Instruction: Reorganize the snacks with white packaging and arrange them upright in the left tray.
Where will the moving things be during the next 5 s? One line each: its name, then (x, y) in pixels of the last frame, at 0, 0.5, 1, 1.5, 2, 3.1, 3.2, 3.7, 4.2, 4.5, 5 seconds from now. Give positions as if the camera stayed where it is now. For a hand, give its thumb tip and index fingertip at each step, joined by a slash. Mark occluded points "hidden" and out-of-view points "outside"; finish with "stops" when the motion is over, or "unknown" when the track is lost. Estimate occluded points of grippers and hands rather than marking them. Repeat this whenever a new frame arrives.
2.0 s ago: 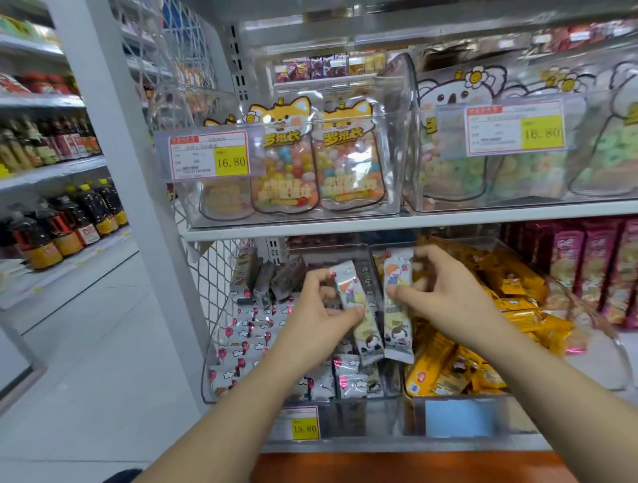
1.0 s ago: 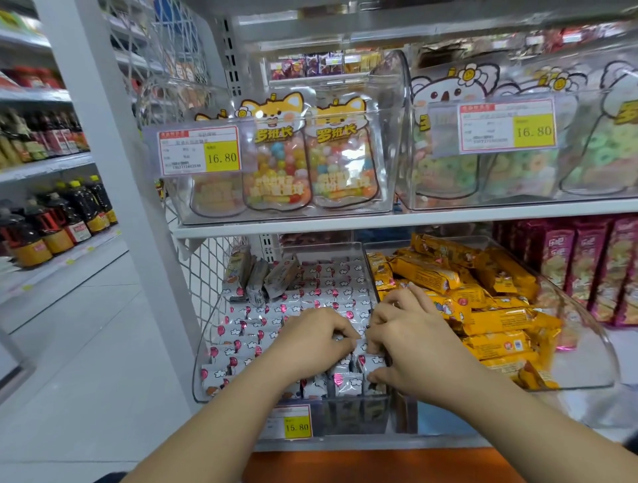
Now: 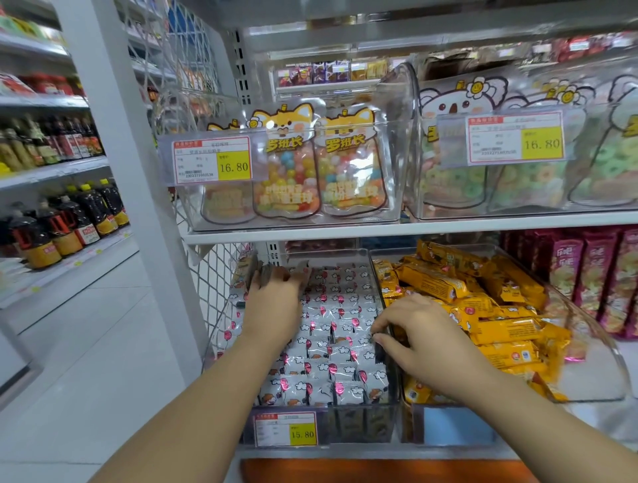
white snack packet: (298, 276) (350, 293) (395, 302) (377, 294) (363, 303) (361, 314) hidden hidden hidden hidden hidden
white snack packet: (264, 273) (264, 273) (264, 273) (264, 273) (264, 273) (264, 273) (264, 273) (271, 276) (292, 291) (352, 300) (353, 299)
left hand: (295, 292)/(305, 270) (327, 321)/(338, 306) (339, 316)/(347, 294) (361, 326)/(358, 329) (350, 326)/(351, 317) (338, 311)/(343, 311) (316, 295)/(322, 287) (275, 297)/(277, 271) (281, 319)/(300, 306) (339, 316)/(344, 296) (356, 286)/(343, 259)
right hand: (368, 332)/(365, 330) (380, 287)/(382, 272) (391, 292)/(397, 266) (374, 296)/(370, 264) (359, 296)/(348, 270) (359, 313)/(352, 310) (360, 309)/(355, 304) (361, 309)/(355, 303) (356, 303)/(347, 283) (365, 294)/(363, 265) (377, 300)/(375, 278)

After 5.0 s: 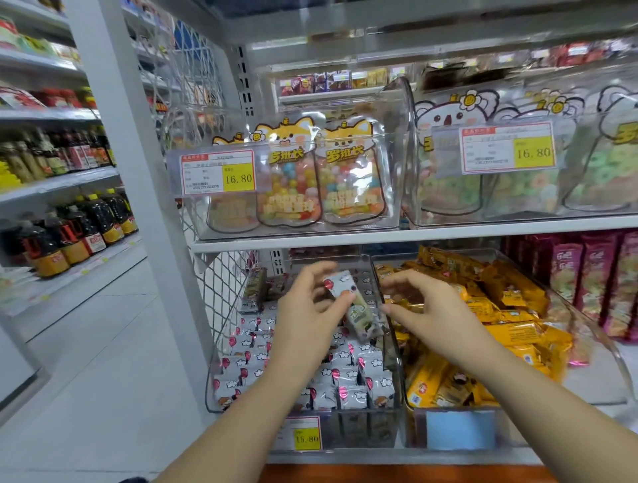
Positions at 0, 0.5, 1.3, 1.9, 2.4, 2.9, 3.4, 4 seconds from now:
white snack packet: (353, 304) (374, 318) (374, 332) hidden hidden hidden hidden hidden
white snack packet: hidden (297, 305) (297, 305) (297, 305) (301, 303) (368, 301) (381, 298) (380, 347)
left hand: (357, 292)/(344, 265) (376, 298)/(368, 281) (356, 340)/(355, 342) (361, 339)/(359, 338) (304, 313)/(294, 291) (358, 326)/(352, 295) (359, 353)/(358, 358) (356, 347)/(357, 350)
right hand: (378, 305)/(376, 283) (363, 309)/(357, 264) (363, 325)/(352, 300) (376, 331)/(377, 328) (362, 322)/(356, 316) (371, 297)/(374, 271) (374, 295)/(363, 256) (367, 333)/(362, 305)

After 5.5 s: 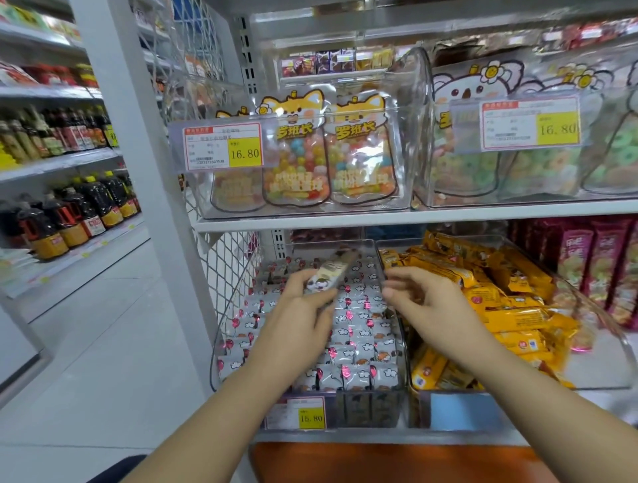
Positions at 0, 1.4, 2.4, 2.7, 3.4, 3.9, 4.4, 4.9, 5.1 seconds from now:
white snack packet: (330, 273) (443, 300) (433, 303) (426, 306) (392, 340) (379, 346) (368, 355) (367, 371) (364, 376)
left hand: (332, 300)/(338, 280) (375, 342)/(373, 349) (390, 355)/(379, 362) (366, 356)/(373, 344) (348, 364)/(343, 368) (342, 364)/(340, 371) (341, 361)/(338, 361) (344, 363)/(342, 366) (347, 358)/(346, 356)
right hand: (382, 288)/(379, 266) (425, 293)/(431, 259) (414, 295)/(423, 264) (411, 299)/(418, 264) (373, 331)/(370, 295) (355, 342)/(344, 305) (346, 367)/(333, 318) (349, 373)/(353, 353) (365, 396)/(366, 378)

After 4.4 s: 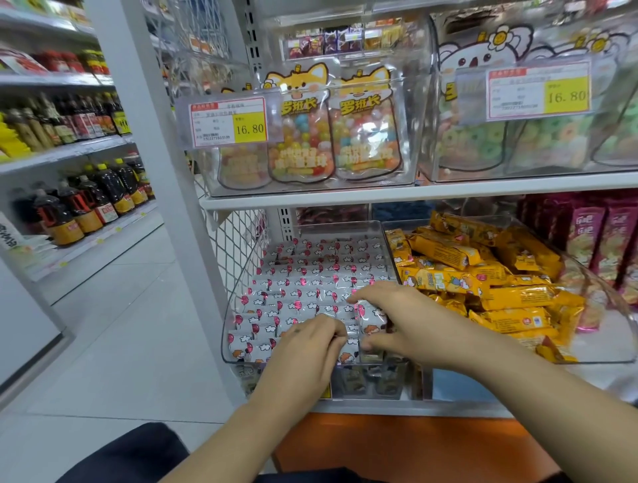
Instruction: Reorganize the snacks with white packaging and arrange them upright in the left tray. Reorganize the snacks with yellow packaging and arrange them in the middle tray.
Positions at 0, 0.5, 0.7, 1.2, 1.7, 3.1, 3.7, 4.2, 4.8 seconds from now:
white snack packet: (371, 326) (370, 341) (368, 347) hidden hidden hidden hidden hidden hidden
yellow snack packet: hidden hidden hidden hidden hidden (448, 278) (445, 252) (438, 263) (438, 281)
yellow snack packet: (433, 338) (433, 338) (433, 338) (433, 338) (433, 338) (433, 338) (433, 338) (437, 336) (511, 280)
left hand: (346, 334)/(343, 335) (349, 336)/(347, 339) (352, 331)/(351, 331) (366, 351)/(372, 350) (306, 340)/(312, 307) (427, 277)/(435, 259) (455, 262)/(446, 227) (450, 283)/(436, 230) (450, 293)/(437, 254)
right hand: (350, 339)/(338, 293) (353, 345)/(357, 327) (368, 367)/(370, 351) (402, 364)/(393, 360) (343, 343)/(365, 295) (453, 287)/(460, 266) (490, 260)/(487, 237) (443, 326)/(437, 293) (515, 297)/(527, 270)

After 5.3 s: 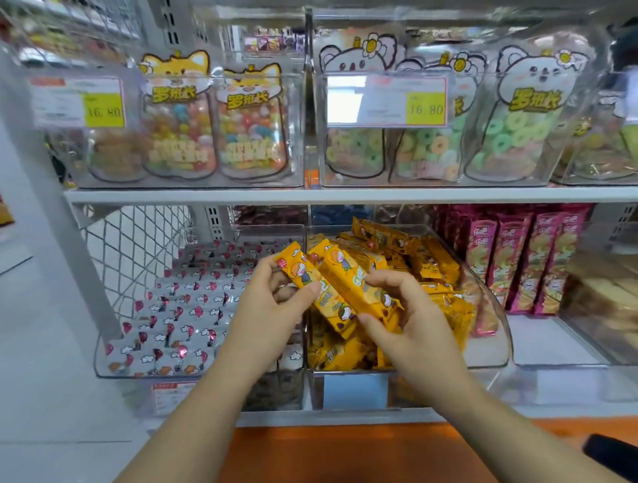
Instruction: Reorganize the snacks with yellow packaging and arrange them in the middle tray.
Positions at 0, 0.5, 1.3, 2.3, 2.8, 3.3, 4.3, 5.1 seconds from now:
yellow snack packet: (315, 289) (316, 294) (328, 283) (321, 285) (303, 271) (299, 262) (341, 265) (322, 266)
yellow snack packet: (351, 281) (345, 292) (406, 231) hidden hidden hidden hidden hidden
yellow snack packet: (345, 355) (345, 355) (345, 355) (340, 352) (344, 348) (362, 283) (422, 246) hidden
left hand: (319, 281)/(307, 256) (325, 299)/(320, 249) (347, 293)/(340, 248) (333, 301)/(332, 259) (320, 288)/(310, 244) (312, 269)/(300, 235) (356, 273)/(348, 236) (336, 275)/(322, 232)
right hand: (354, 312)/(361, 279) (337, 314)/(343, 254) (404, 236)/(420, 227) (338, 361)/(325, 326) (342, 355)/(322, 325) (355, 287)/(369, 246) (418, 260)/(445, 244) (386, 289)/(358, 246)

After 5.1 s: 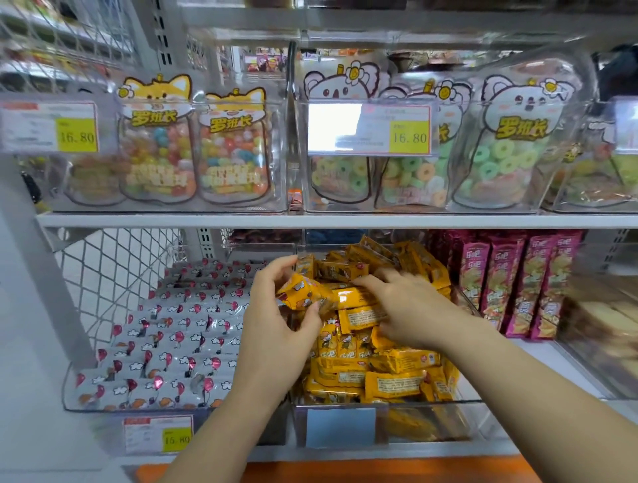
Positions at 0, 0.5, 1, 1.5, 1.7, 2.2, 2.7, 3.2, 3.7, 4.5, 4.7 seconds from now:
yellow snack packet: (307, 293) (306, 275) (329, 280) (325, 273) (328, 267) (327, 255) stops
yellow snack packet: (407, 359) (407, 359) (407, 359) (407, 359) (407, 359) (407, 359) (407, 359) (407, 332) (504, 299) hidden hidden
yellow snack packet: (396, 385) (396, 385) (396, 385) (396, 385) (396, 385) (396, 385) (396, 385) (396, 385) (396, 385) (383, 379) hidden
left hand: (322, 302)/(306, 260) (300, 280)/(316, 256) (325, 292)/(326, 255) (350, 314)/(331, 249) (342, 300)/(330, 241) (346, 308)/(323, 243) (337, 307)/(332, 250) (341, 338)/(355, 327) (362, 368)/(355, 349) (329, 321)/(347, 307) (304, 324)/(320, 315)
right hand: (376, 314)/(347, 268) (367, 324)/(353, 269) (330, 255)/(355, 230) (340, 257)/(340, 240) (349, 277)/(346, 245) (326, 270)/(332, 245) (367, 321)/(351, 303) (393, 342)/(377, 311) (509, 319)/(522, 304) (369, 349)/(353, 342) (339, 367)/(329, 347)

